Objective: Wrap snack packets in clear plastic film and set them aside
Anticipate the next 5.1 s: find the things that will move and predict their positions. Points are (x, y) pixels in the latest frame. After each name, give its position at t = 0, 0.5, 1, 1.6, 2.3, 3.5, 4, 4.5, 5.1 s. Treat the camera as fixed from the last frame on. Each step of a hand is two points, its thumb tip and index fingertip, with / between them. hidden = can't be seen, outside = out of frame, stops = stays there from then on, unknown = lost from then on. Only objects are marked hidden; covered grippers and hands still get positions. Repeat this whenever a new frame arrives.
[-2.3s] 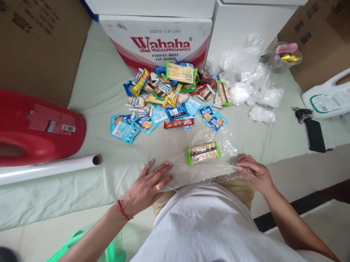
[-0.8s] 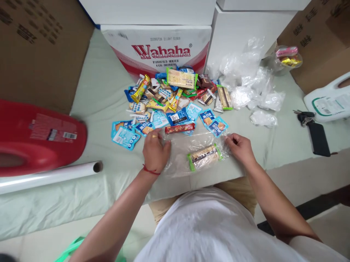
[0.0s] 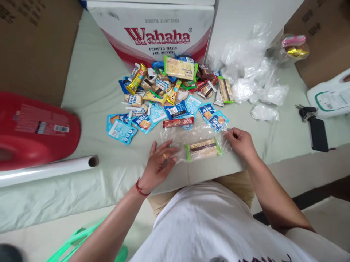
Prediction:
clear plastic film sheet: (196, 142) (197, 142) (189, 145) (194, 148) (204, 143) (209, 148) (204, 147) (200, 146) (204, 150)
long red snack bar: (178, 122) (178, 122) (178, 122) (178, 122) (188, 124) (187, 131) (180, 137) stops
left hand: (176, 158)/(178, 162) (167, 149)/(165, 157) (157, 156)/(158, 155) (169, 144)/(169, 140) (188, 129)/(186, 122) (190, 146)/(187, 145) (157, 151)/(147, 144) (159, 143)/(159, 143) (168, 164)/(165, 167)
right hand: (226, 132)/(230, 140) (230, 135)/(236, 141) (192, 162)/(183, 151) (192, 162)/(185, 150) (193, 162)/(185, 151) (192, 169)/(182, 161) (186, 174)/(174, 160) (187, 174)/(176, 163) (191, 176)/(180, 169)

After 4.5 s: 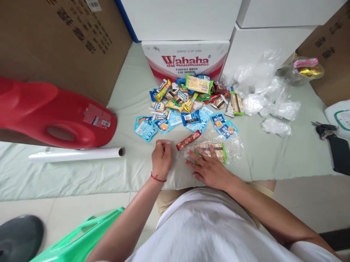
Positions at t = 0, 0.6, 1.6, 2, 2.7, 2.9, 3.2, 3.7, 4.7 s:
green-edged cracker packet with dark stripe: (211, 152) (211, 152) (211, 152) (208, 155) (211, 156) (212, 155) (213, 156) (206, 159) (208, 156)
clear plastic film sheet: (208, 149) (211, 153) (211, 151) (207, 151) (206, 149) (206, 148) (205, 150) (200, 159) (214, 157)
left hand: (173, 143)/(173, 143) (178, 161)/(175, 165) (203, 180)/(213, 176) (195, 153)/(200, 152) (205, 159)/(209, 152) (205, 159)/(208, 152) (205, 160)/(208, 152) (181, 156)/(182, 153) (201, 162)/(198, 164)
right hand: (193, 175)/(185, 163) (197, 178)/(188, 169) (197, 179)/(188, 171) (214, 159)/(208, 148) (208, 135)/(207, 121) (205, 136)/(204, 129) (208, 141)/(207, 142) (214, 168)/(202, 164) (212, 173)/(205, 164)

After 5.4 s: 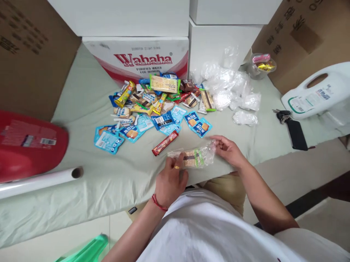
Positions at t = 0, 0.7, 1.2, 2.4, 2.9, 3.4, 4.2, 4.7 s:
green-edged cracker packet with dark stripe: (186, 159) (187, 156) (187, 156) (186, 155) (186, 156) (173, 154) (186, 154) (190, 147)
clear plastic film sheet: (196, 156) (196, 155) (196, 155) (197, 155) (192, 156) (173, 153) (187, 154) (190, 146)
left hand: (182, 168)/(183, 153) (185, 166)/(185, 152) (185, 165)/(185, 151) (185, 164)/(186, 150) (181, 166)/(189, 151) (180, 169)/(187, 166) (191, 171)/(193, 152) (188, 145)/(193, 143)
right hand: (215, 147)/(211, 136) (215, 154)/(214, 154) (215, 156)/(215, 152) (231, 148)/(230, 140) (206, 148)/(210, 151) (179, 154)/(177, 153) (205, 176)/(199, 174) (202, 151)/(196, 143)

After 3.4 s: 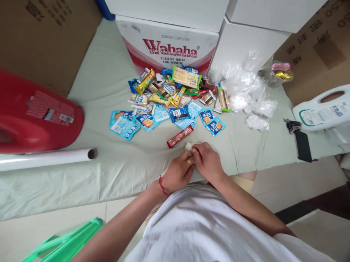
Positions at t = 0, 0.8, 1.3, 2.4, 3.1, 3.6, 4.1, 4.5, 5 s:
green-edged cracker packet with dark stripe: (190, 149) (201, 151) (209, 145) hidden (281, 66) (282, 61) stops
clear plastic film sheet: (190, 148) (202, 151) (209, 143) hidden (281, 66) (282, 61) stops
clear plastic film sheet: (256, 123) (256, 123) (256, 123) (256, 123) (256, 123) (256, 123) (249, 116) (208, 137) (207, 143)
left hand: (192, 165)/(198, 163) (202, 168)/(206, 150) (206, 142)/(207, 141) unknown
right hand: (193, 150)/(190, 149) (218, 175)/(212, 172) (221, 150)/(212, 141) unknown

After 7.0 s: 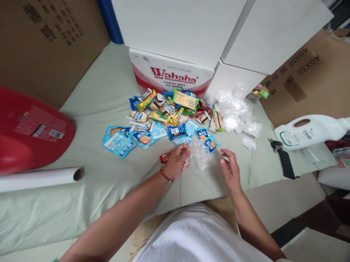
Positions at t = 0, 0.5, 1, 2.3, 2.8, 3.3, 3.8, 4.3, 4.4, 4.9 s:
clear plastic film sheet: (201, 155) (205, 157) (215, 160) (211, 166) (208, 176) (217, 178) (211, 171) (204, 175) (206, 174) (202, 176)
left hand: (193, 147)/(188, 152) (199, 158)/(197, 150) (195, 149)/(188, 150) (188, 144)/(186, 148) (176, 143)/(173, 141) (204, 176)/(208, 179) (194, 163)/(197, 155) (193, 163)/(195, 153) (190, 162)/(192, 151) (191, 165)/(192, 151)
right hand: (217, 159)/(219, 150) (219, 152)/(218, 151) (245, 165)/(245, 166) (208, 192)/(207, 194) (182, 207)/(179, 206) (181, 199)/(172, 197) (197, 202)/(191, 203) (224, 179)/(225, 169) (227, 183)/(227, 175) (200, 119)/(199, 105)

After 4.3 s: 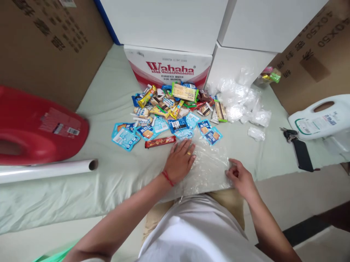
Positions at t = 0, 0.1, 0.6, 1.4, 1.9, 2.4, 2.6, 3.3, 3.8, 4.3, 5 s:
clear plastic film sheet: (203, 166) (205, 164) (198, 166) (198, 166) (198, 166) (198, 166) (198, 166) (198, 166) (198, 166) (200, 155) (198, 151)
green-edged pale cracker packet: (185, 92) (185, 92) (185, 92) (219, 106) (218, 104) (203, 138) (195, 154) (194, 155) (198, 154) stops
green-edged cracker packet with dark stripe: (220, 111) (220, 111) (220, 111) (219, 113) (218, 111) (204, 141) (195, 157) (194, 158) (199, 156) (199, 156) (201, 154)
left hand: (194, 155)/(196, 145) (191, 154)/(193, 143) (192, 156)/(193, 143) (192, 156)/(193, 143) (191, 155)/(193, 144) (186, 153)/(193, 141) (179, 150)/(185, 135) (176, 151)/(185, 142) (166, 175)/(182, 169) (172, 172)/(175, 168) (196, 157)/(202, 148)
right hand: (226, 170)/(228, 160) (230, 174)/(231, 166) (199, 110)/(197, 95) (217, 109)/(225, 110) (213, 107)/(222, 108) (205, 150)/(201, 130) (202, 163)/(194, 147) (200, 162)/(194, 146) (221, 191)/(214, 186) (215, 142)/(213, 144) (195, 135)/(196, 133)

